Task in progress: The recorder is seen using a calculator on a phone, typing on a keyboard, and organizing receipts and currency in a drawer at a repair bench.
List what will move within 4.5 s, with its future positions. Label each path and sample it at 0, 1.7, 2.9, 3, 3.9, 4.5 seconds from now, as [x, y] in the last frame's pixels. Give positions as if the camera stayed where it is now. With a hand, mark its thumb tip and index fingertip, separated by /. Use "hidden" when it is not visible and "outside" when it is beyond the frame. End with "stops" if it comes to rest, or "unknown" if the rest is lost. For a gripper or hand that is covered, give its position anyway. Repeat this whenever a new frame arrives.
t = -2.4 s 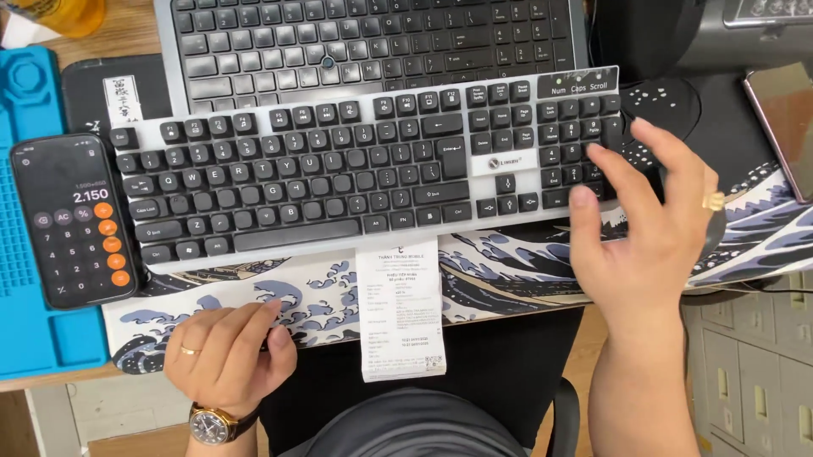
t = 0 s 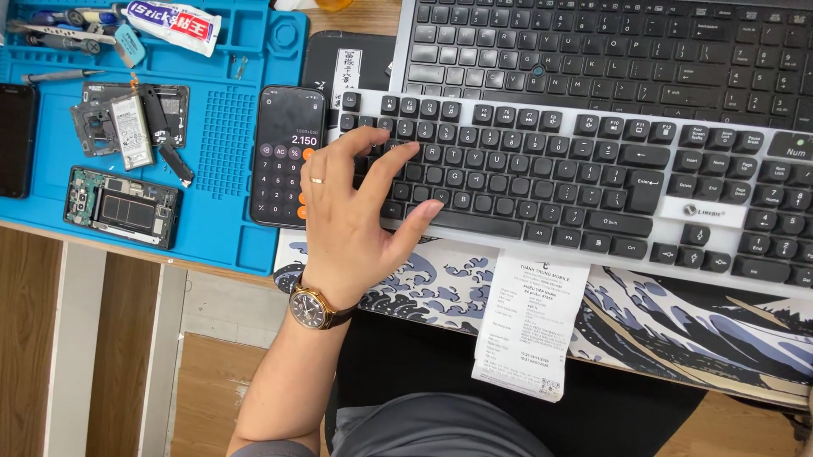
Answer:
left hand: [439, 203]/[410, 146] [426, 197]/[414, 161] [430, 228]/[405, 171] [432, 231]/[406, 178] [431, 220]/[419, 174] [430, 216]/[418, 173]

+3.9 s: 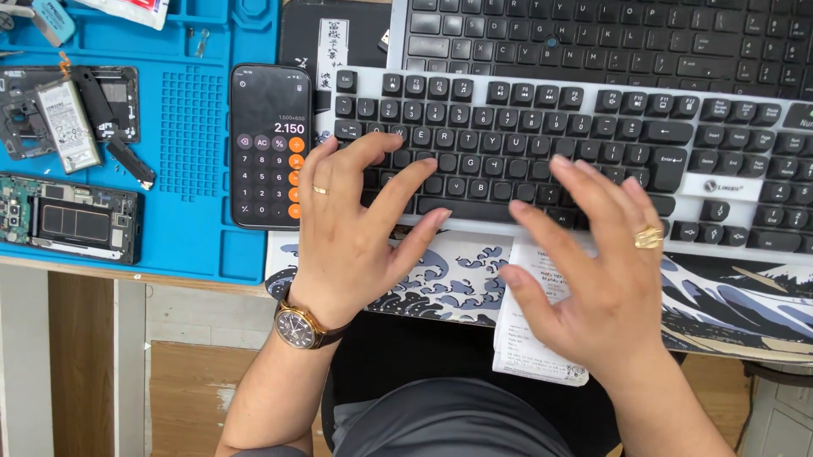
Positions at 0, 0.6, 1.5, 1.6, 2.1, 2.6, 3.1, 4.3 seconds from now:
left hand: [442, 215]/[429, 166] [440, 210]/[427, 164] [437, 206]/[426, 163] [437, 206]/[426, 163] [460, 230]/[433, 164] [456, 217]/[417, 139] [452, 218]/[428, 156] outside
right hand: [501, 266]/[524, 205] [565, 218]/[626, 151] [510, 228]/[552, 161] [478, 245]/[513, 170] [489, 254]/[510, 210] [502, 237]/[526, 200] [517, 247]/[531, 213] outside/[776, 268]

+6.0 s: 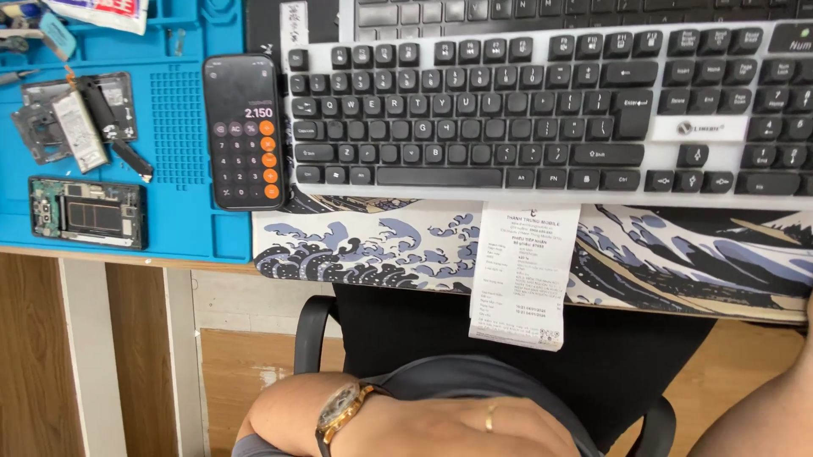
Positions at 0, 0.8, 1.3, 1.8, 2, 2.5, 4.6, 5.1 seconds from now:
left hand: outside [477, 325]/[461, 256] [434, 274]/[414, 235] [432, 265]/[414, 220] [433, 261]/[416, 217] [412, 255]/[402, 231] [414, 269]/[403, 253] unknown

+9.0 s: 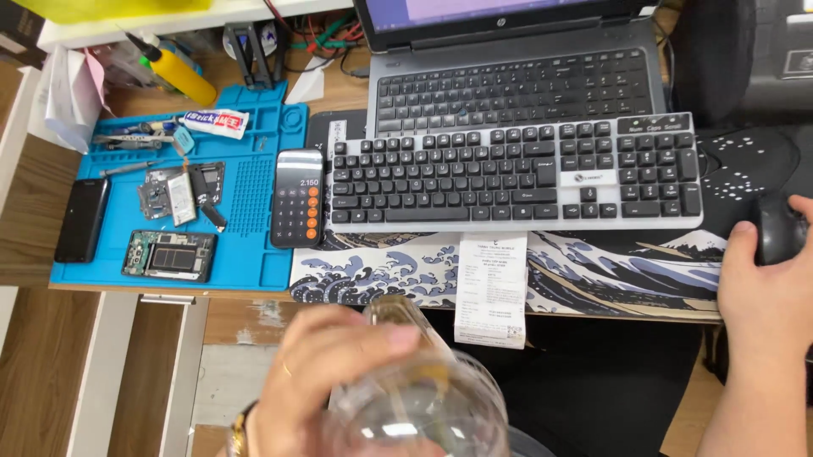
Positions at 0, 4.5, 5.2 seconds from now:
wooden drawer with metal handle: hidden [225, 358] [166, 392]
bunch of white printed receipts: hidden [160, 345] [109, 357]
left hand: [442, 445]/[392, 343] [216, 412]/[235, 387] outside/[12, 382]

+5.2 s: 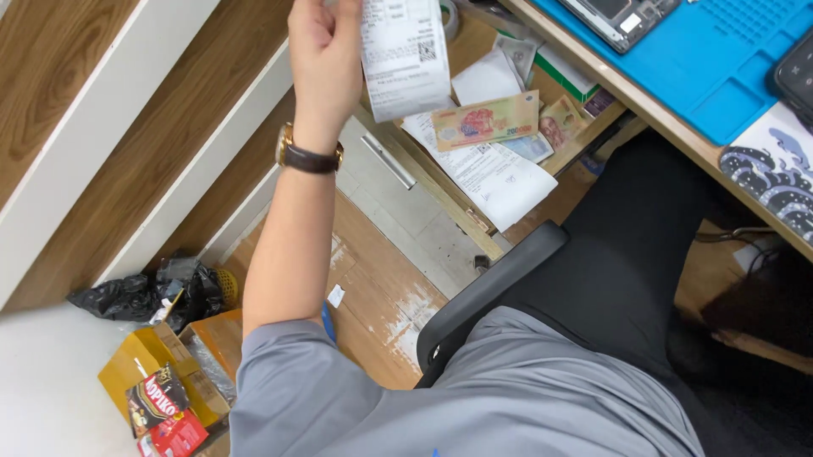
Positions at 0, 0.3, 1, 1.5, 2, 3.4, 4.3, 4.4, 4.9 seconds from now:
bunch of white printed receipts: [405, 53] [425, 99] [400, 163] [328, 171] [337, 174] [342, 172] [357, 199] [348, 194] [342, 183]
long white signed receipt: [485, 168] [485, 168] [485, 168] [485, 168] [485, 168] [388, 196] [372, 205] [347, 186] [347, 173]
200,000 dong banknote: [485, 122] [485, 122] [485, 122] [453, 123] hidden hidden [410, 117] stops
folded bundle of white papers and cash: [488, 79] [488, 79] [488, 79] [488, 79] [488, 79] [488, 79] [488, 79] [488, 79] [492, 115]
left hand: outside/[364, 1] [347, 91]/[347, 47] [301, 132]/[339, 98] [309, 164]/[326, 126] [314, 153]/[322, 129] [320, 161]/[358, 140] [325, 165]/[358, 147] [320, 163]/[349, 143] [334, 162]/[354, 144]

